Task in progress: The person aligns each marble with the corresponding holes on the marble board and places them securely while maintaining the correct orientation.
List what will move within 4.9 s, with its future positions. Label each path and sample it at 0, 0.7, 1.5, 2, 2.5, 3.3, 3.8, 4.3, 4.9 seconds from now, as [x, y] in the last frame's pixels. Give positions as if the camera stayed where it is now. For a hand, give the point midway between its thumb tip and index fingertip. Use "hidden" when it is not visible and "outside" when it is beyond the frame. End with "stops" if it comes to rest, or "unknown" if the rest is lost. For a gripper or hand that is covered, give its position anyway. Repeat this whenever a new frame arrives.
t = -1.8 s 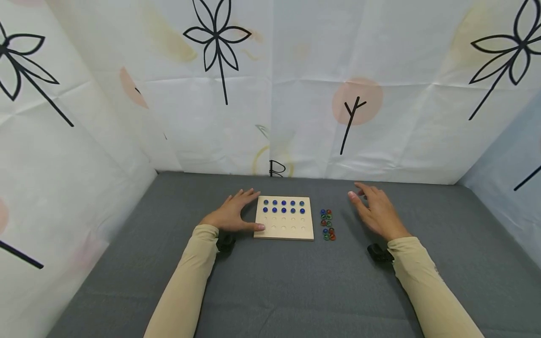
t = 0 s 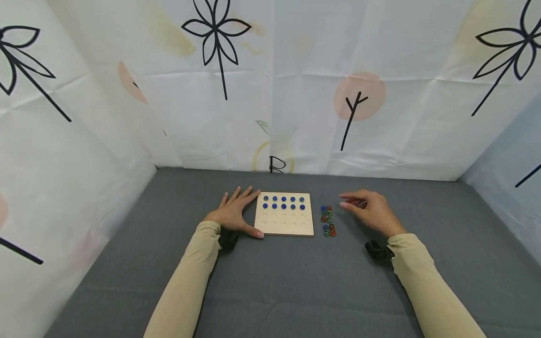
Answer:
amber-red glass marble: [333, 234] [333, 234] [333, 233] [333, 233] [333, 234] [334, 234] [333, 229] [325, 219] [309, 207]
right hand: [342, 202] [336, 213] [333, 232] [333, 235] [334, 237] [334, 237] [335, 232] [325, 223] [307, 210]

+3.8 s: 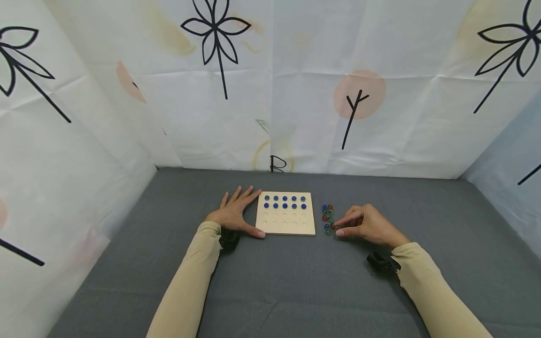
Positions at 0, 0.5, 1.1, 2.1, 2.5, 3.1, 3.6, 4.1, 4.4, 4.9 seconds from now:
amber-red glass marble: [334, 228] [326, 218] [310, 206] [282, 192] [277, 199] [271, 206] [267, 209] stops
right hand: [336, 231] [327, 222] [308, 209] [280, 195] [275, 202] [268, 209] [263, 212] stops

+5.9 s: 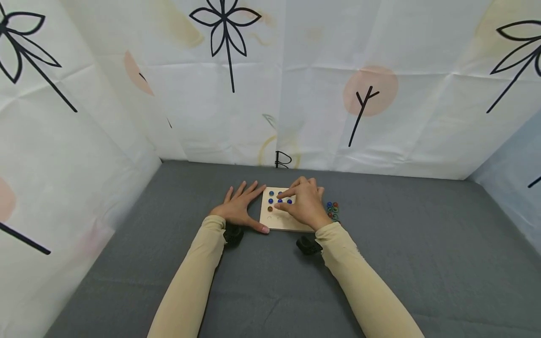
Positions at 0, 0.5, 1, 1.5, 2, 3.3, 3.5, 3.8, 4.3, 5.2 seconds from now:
green glass marble: hidden hidden hidden hidden [333, 231] [333, 231] [333, 231] [333, 232] [332, 226] [309, 209]
right hand: [274, 202] [284, 204] [302, 208] [322, 212] [331, 223] [333, 236] [333, 236] [334, 236] [332, 230] [308, 213]

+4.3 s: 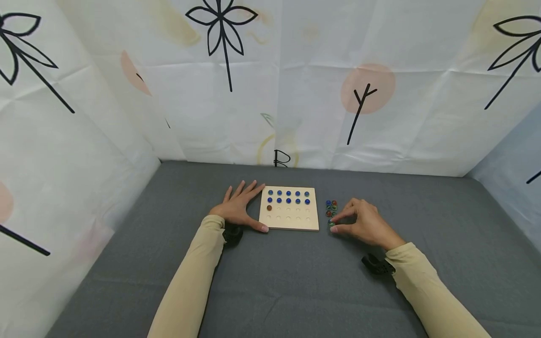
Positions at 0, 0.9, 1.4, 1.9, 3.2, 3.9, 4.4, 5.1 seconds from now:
green glass marble: [331, 224] [308, 207] [291, 199] [283, 200] [279, 207] stops
right hand: [331, 228] [307, 211] [290, 202] [282, 203] [277, 208] [277, 208] [279, 207] [291, 208]

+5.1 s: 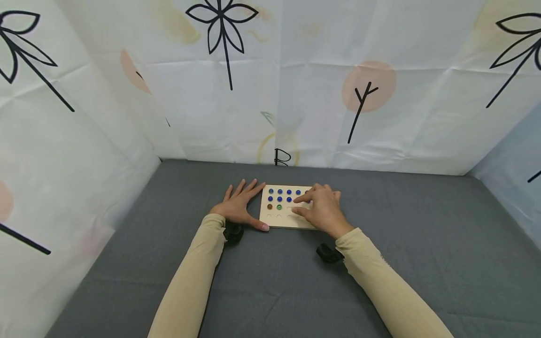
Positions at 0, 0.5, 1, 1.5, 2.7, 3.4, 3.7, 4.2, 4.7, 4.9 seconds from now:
amber-red glass marble: hidden hidden hidden hidden [338, 222] [337, 220] [331, 215] [317, 207] [303, 200] [298, 199]
right hand: [292, 207] [312, 208] [327, 214] [334, 220] [338, 225] [336, 224] [331, 220] [316, 211] [301, 204] [296, 203]

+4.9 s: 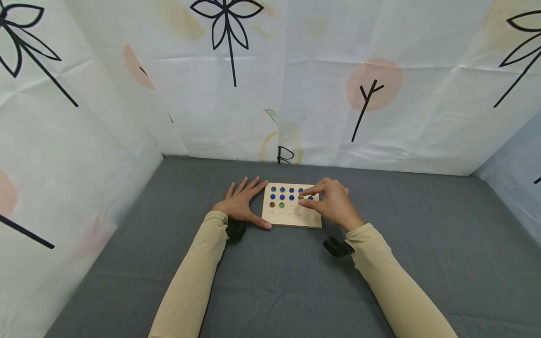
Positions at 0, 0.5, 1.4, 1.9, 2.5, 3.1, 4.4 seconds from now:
amber-red glass marble: [301, 197] [298, 198] [293, 203] stops
right hand: [298, 201] [295, 201] [291, 206] [289, 207] [288, 207] [289, 207] [326, 206]

